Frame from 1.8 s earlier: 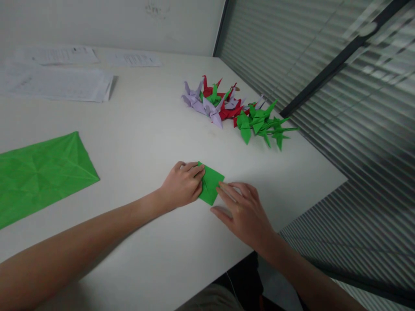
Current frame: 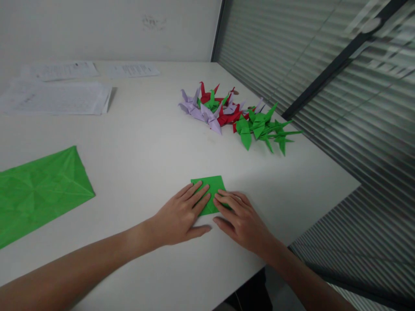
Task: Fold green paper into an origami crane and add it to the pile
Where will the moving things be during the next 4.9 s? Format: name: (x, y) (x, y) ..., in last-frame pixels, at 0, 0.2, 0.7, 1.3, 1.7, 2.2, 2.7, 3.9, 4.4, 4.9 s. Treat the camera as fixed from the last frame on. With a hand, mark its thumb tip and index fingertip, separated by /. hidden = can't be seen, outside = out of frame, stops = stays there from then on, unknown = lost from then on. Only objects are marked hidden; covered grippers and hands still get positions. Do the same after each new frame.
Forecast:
left hand: (210, 230)/(212, 196) (206, 233)/(214, 199) (203, 235)/(214, 212) (207, 228)/(210, 202) (207, 222)/(209, 198) (205, 219)/(204, 197) (205, 219)/(209, 197) (204, 216)/(209, 194) (207, 225)/(211, 194) (201, 202)/(209, 194)
right hand: (216, 217)/(211, 202) (216, 219)/(210, 202) (216, 219)/(210, 202) (217, 219)/(210, 201) (218, 219)/(211, 203) (218, 219)/(212, 203) (215, 215)/(211, 203) (218, 207)/(214, 206) (220, 208)/(216, 206) (217, 213)/(215, 198)

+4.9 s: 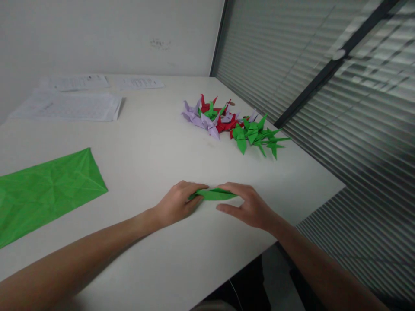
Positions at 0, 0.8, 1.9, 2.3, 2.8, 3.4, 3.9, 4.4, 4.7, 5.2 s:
small folded green origami paper: (211, 194) (211, 185) (207, 187) stops
left hand: (202, 197)/(209, 190) (201, 192)/(193, 165) (209, 205)/(204, 198) (207, 203)/(206, 199) (187, 205)/(203, 206) (188, 204)/(199, 209) (196, 204)/(202, 205) (207, 205)/(202, 202) (202, 201)/(202, 204) (189, 209)/(203, 209)
right hand: (217, 204)/(215, 193) (210, 179)/(211, 176) (223, 196)/(220, 196) (225, 197)/(217, 191) (215, 184)/(214, 188) (213, 183)/(210, 179) (214, 203)/(208, 194) (214, 198)/(210, 201) (209, 200)/(208, 202) (208, 198)/(210, 201)

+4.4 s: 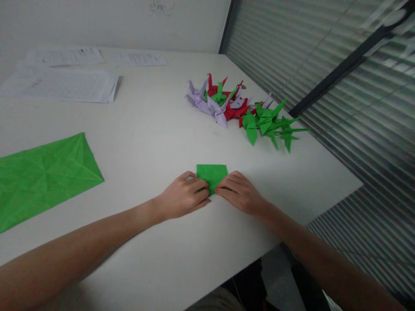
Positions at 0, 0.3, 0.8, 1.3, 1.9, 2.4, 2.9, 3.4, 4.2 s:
left hand: (211, 200)/(205, 196) (205, 196)/(205, 198) (191, 204)/(206, 204) (189, 199)/(206, 204) (195, 200)/(204, 203) (195, 200)/(203, 203) (194, 202)/(204, 205) (196, 202)/(205, 204) (192, 203)/(210, 206)
right hand: (218, 193)/(214, 195) (213, 195)/(211, 196) (212, 192)/(214, 195) (210, 195)/(211, 198) (208, 190)/(209, 196) (209, 191)/(209, 196) stops

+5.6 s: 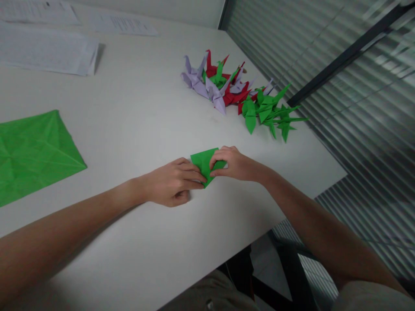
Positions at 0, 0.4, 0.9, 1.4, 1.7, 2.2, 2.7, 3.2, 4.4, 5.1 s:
left hand: (188, 190)/(205, 192) (188, 190)/(204, 192) (195, 192)/(212, 189) (194, 190)/(209, 190) (193, 189)/(209, 189) (194, 186)/(208, 189) (193, 187)/(208, 190) (194, 189)/(208, 191) (198, 187)/(211, 186) (200, 185)/(213, 184)
right hand: (209, 175)/(211, 171) (208, 172)/(210, 167) (208, 172)/(210, 166) (216, 162)/(217, 161) (215, 161)/(217, 162) (214, 161)/(217, 163) (215, 159)/(217, 162) stops

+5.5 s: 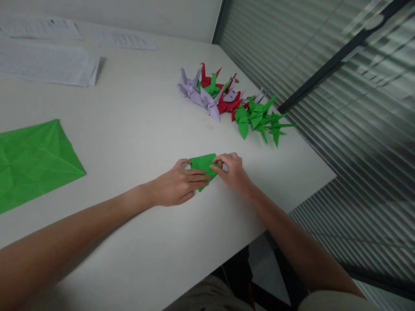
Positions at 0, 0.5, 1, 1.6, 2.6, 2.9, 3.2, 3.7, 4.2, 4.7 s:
small folded green origami paper: (204, 168) (205, 169) (206, 169) (210, 169) (213, 180) (212, 180) (213, 182) (211, 185) stops
left hand: (195, 189)/(211, 188) (195, 189)/(210, 188) (196, 190)/(211, 190) (205, 196)/(205, 184) (207, 207)/(204, 188) (207, 206)/(203, 186) (206, 207)/(204, 189) stops
right hand: (209, 166)/(212, 165) (209, 177)/(213, 156) (226, 164)/(227, 149) (221, 187)/(208, 181) (216, 169)/(215, 168) (215, 168)/(213, 168) (214, 169)/(211, 169) (212, 173)/(207, 176) (211, 181)/(203, 178) (212, 181)/(202, 179)

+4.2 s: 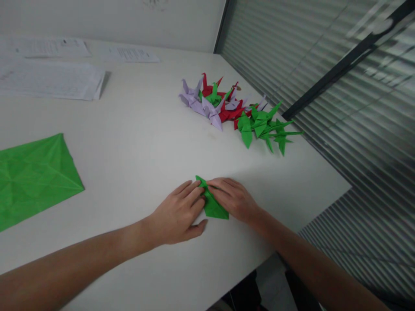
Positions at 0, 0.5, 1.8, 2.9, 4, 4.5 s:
right hand: (213, 194)/(204, 191) (214, 195)/(204, 193) (211, 196)/(208, 194) (209, 196)/(207, 196) (217, 203)/(207, 199) (220, 206)/(206, 195)

